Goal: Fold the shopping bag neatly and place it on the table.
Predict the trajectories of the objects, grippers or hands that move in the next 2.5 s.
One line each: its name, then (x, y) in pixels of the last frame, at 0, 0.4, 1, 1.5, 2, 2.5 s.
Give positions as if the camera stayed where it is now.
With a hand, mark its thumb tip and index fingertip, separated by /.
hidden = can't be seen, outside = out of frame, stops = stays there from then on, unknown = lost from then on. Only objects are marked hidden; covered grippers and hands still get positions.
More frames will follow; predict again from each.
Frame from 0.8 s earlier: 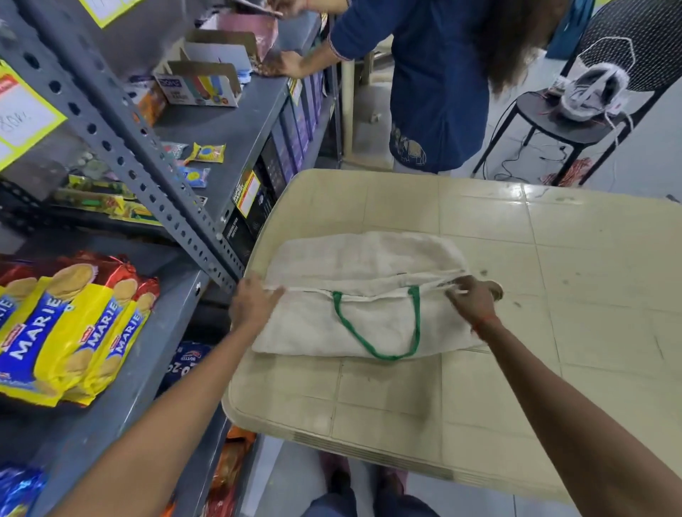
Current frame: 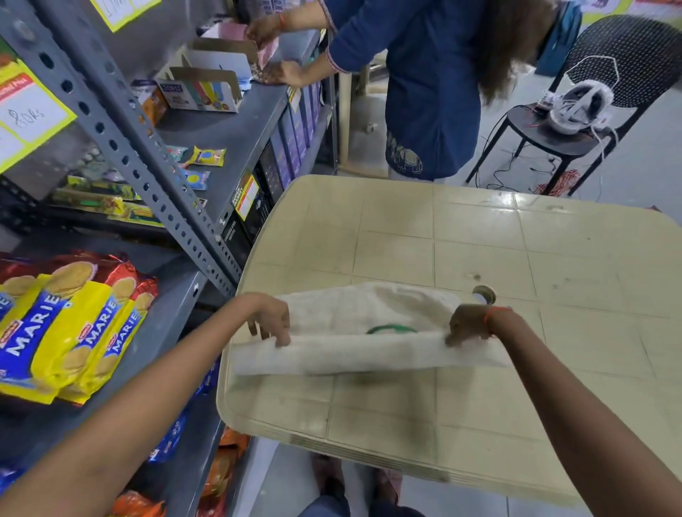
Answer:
white cloth shopping bag with green handles: (369, 333) (352, 300) (363, 303) (362, 320) (353, 229) (318, 330)
left hand: (281, 346)/(278, 339) (286, 269)/(277, 272) (352, 296)/(340, 264) (367, 297)/(366, 302) (336, 202)/(345, 197) (298, 349)/(287, 364)
right hand: (448, 344)/(466, 343) (437, 259)/(434, 248) (374, 320)/(380, 331) (375, 310)/(372, 303) (370, 220)/(371, 211) (331, 365)/(347, 369)

